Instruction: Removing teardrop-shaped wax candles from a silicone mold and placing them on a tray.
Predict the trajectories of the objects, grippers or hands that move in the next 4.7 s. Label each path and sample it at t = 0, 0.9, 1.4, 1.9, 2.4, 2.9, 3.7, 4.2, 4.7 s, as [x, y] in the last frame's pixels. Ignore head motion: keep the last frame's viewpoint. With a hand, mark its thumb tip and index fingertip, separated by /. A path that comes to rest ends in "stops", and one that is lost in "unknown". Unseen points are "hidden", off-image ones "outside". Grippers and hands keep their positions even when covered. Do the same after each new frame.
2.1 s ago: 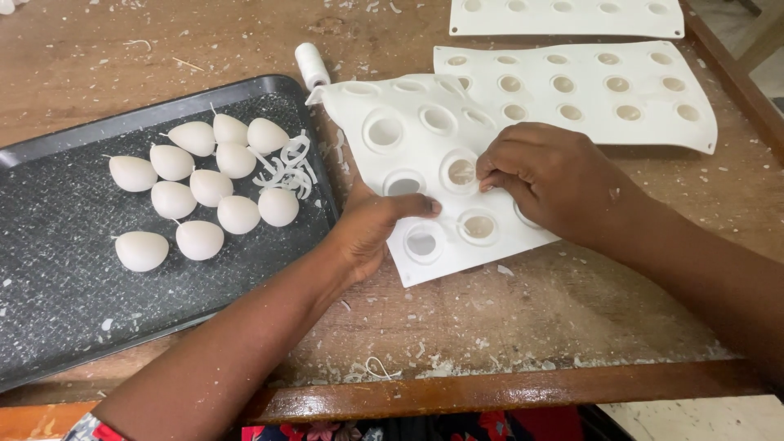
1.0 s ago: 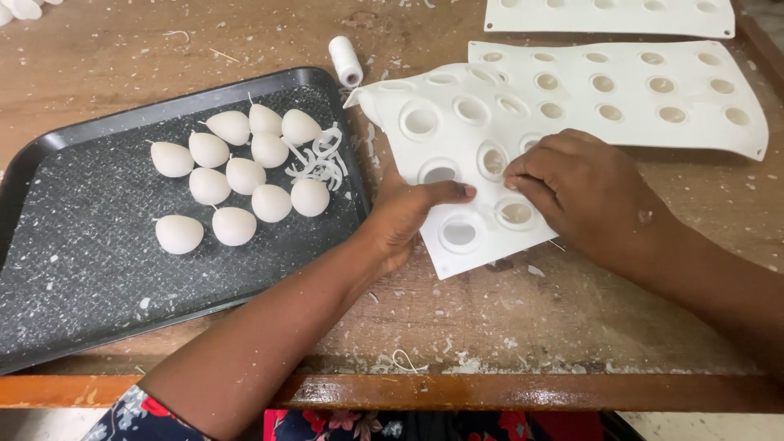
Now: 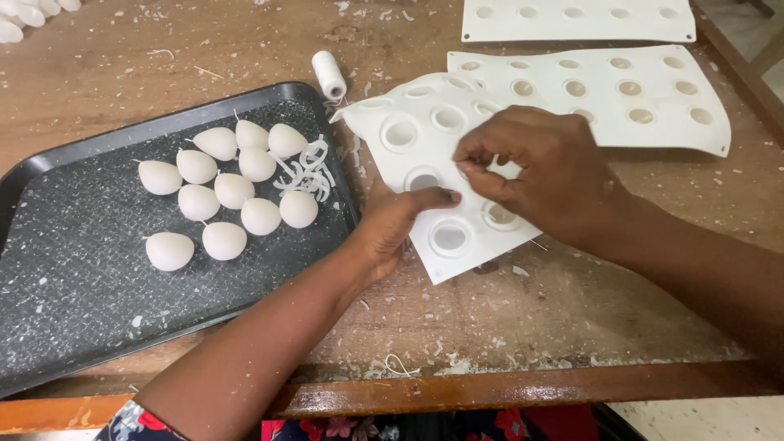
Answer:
white silicone mold: [447, 172] [455, 170] [469, 175] [468, 175] [471, 179] [463, 178] stops
teardrop wax candle: hidden [475, 162] [479, 169] [475, 176] [472, 184] [474, 191] stops
teardrop wax candle: hidden [548, 194] [561, 209] [547, 222] [538, 224] [524, 226] [519, 228] [519, 231] [524, 231]
left hand: [455, 201]/[448, 172] [456, 201]/[446, 168] [450, 211]/[449, 165] [472, 210]/[460, 166] [474, 223]/[460, 178] [467, 226]/[463, 187] [467, 222]/[460, 180] [464, 225]/[459, 191] [470, 230]/[466, 194]
right hand: [465, 165]/[469, 153] [506, 97]/[505, 76] [521, 154]/[504, 152] [509, 175]/[481, 160] [502, 177]/[496, 149] [495, 174]/[487, 147] [494, 185]/[481, 159] [492, 190]/[475, 166] [494, 195]/[470, 173]

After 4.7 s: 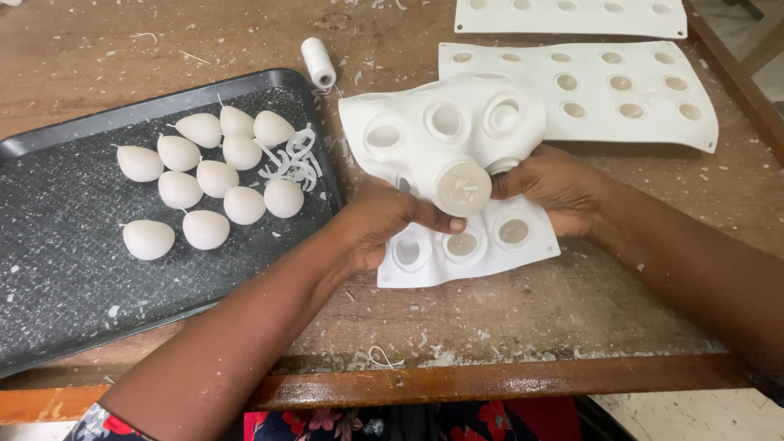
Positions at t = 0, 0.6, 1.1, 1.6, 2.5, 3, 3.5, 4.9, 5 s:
white silicone mold: [451, 175] [448, 163] [445, 162] [452, 160] [449, 175] [449, 175] [449, 175] [454, 153] [455, 156]
teardrop wax candle: [463, 187] [459, 165] [466, 169] [505, 129] [489, 154] [459, 191] [191, 129] [145, 203] [145, 203]
teardrop wax candle: [513, 230] [524, 211] [531, 208] [538, 205] hidden hidden hidden [542, 210] [543, 217]
left hand: [457, 229]/[455, 192] [451, 210]/[450, 178] [453, 210]/[447, 172] [447, 198]/[429, 164] [459, 193]/[453, 120] [472, 225]/[472, 159] [213, 154]/[179, 97] [522, 245]/[530, 177] [522, 250]/[526, 176]
right hand: [484, 193]/[461, 170] [491, 151]/[528, 82] [476, 191]/[454, 150] [507, 145]/[496, 98] [494, 178]/[475, 128] [476, 194]/[492, 114] [470, 200]/[474, 148] [556, 145]/[563, 162] [573, 148]/[569, 168]

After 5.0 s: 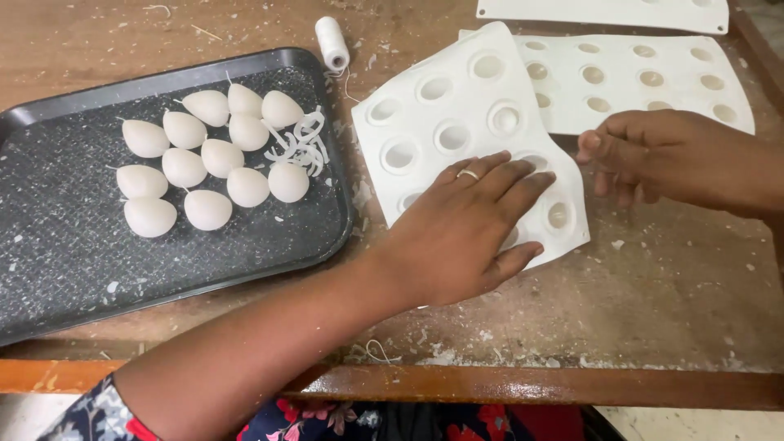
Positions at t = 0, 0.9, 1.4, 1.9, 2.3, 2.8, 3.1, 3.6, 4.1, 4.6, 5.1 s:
white silicone mold: [469, 147] [463, 141] [446, 134] [447, 134] [445, 139] [439, 140] stops
teardrop wax candle: [559, 216] [546, 215] [529, 181] [532, 175] [533, 186] [510, 201] [514, 202] [512, 200] [517, 208] [518, 220] [516, 192]
left hand: [534, 248]/[544, 172] [525, 250]/[526, 154] [526, 213]/[504, 119] [544, 228]/[507, 99] [538, 224]/[506, 110] [506, 234]/[502, 123] [517, 234]/[500, 126] [520, 239]/[499, 127] [509, 245]/[509, 135] [516, 253]/[522, 144] [503, 237]/[518, 124]
right hand: [593, 146]/[586, 167] [574, 233]/[535, 194] [541, 170]/[511, 190] [557, 141]/[521, 162] [558, 149]/[529, 167] [533, 167]/[518, 177] [527, 163]/[506, 165] [524, 163]/[507, 171] [531, 160]/[513, 164] [529, 167]/[512, 160] [544, 159]/[515, 154]

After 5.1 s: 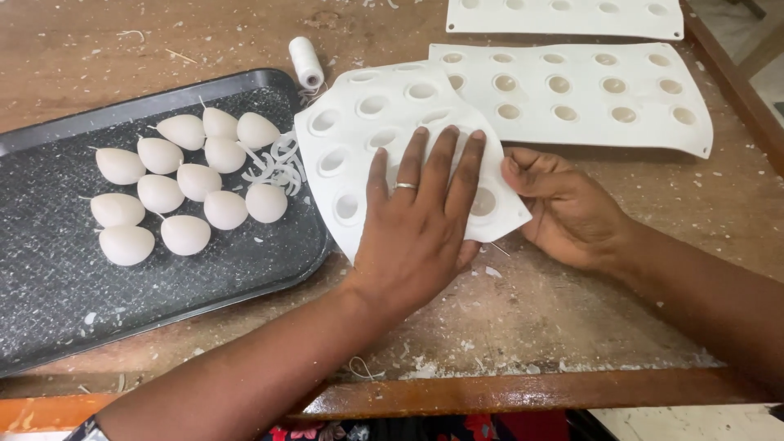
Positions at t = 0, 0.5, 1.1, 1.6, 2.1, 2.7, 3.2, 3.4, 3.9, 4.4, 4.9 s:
white silicone mold: [404, 157] [399, 155] [397, 155] [393, 160] [390, 160] [392, 151] [383, 151] [388, 153] [392, 151] [399, 151] [415, 147]
teardrop wax candle: [481, 201] [464, 181] [482, 187] [478, 182] [478, 176] [480, 207] [471, 190] [470, 191] [475, 176] [482, 180] [488, 171]
left hand: [473, 246]/[475, 136] [477, 226]/[444, 147] [473, 228]/[460, 179] [475, 221]/[447, 184] [467, 203]/[451, 174] [459, 221]/[448, 180] [459, 214]/[442, 160] [460, 216]/[440, 165] [449, 210]/[447, 176] [445, 206]/[462, 179] [448, 206]/[468, 175]
right hand: [506, 167]/[480, 163] [492, 196]/[486, 176] [506, 183]/[512, 183] [518, 175]/[525, 186] [505, 170]/[516, 179] [488, 249]/[480, 180] [485, 216]/[489, 153] [481, 210]/[487, 155] [479, 217]/[500, 172] [478, 220]/[507, 177] [490, 201]/[513, 177]

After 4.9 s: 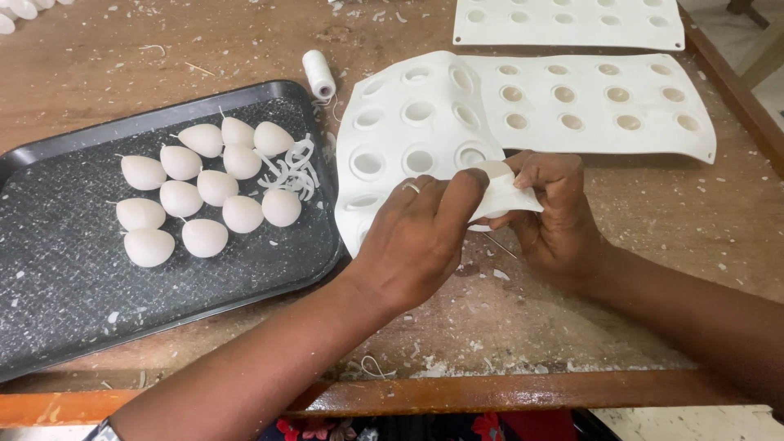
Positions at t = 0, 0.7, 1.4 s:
white silicone mold: [423, 153] [427, 154] [426, 187]
teardrop wax candle: [494, 175] [490, 167] [477, 173]
left hand: [455, 210]/[474, 180] [481, 224]/[469, 152] [433, 182]/[441, 127]
right hand: [496, 204]/[518, 181] [501, 203]/[519, 191] [560, 187]/[522, 191]

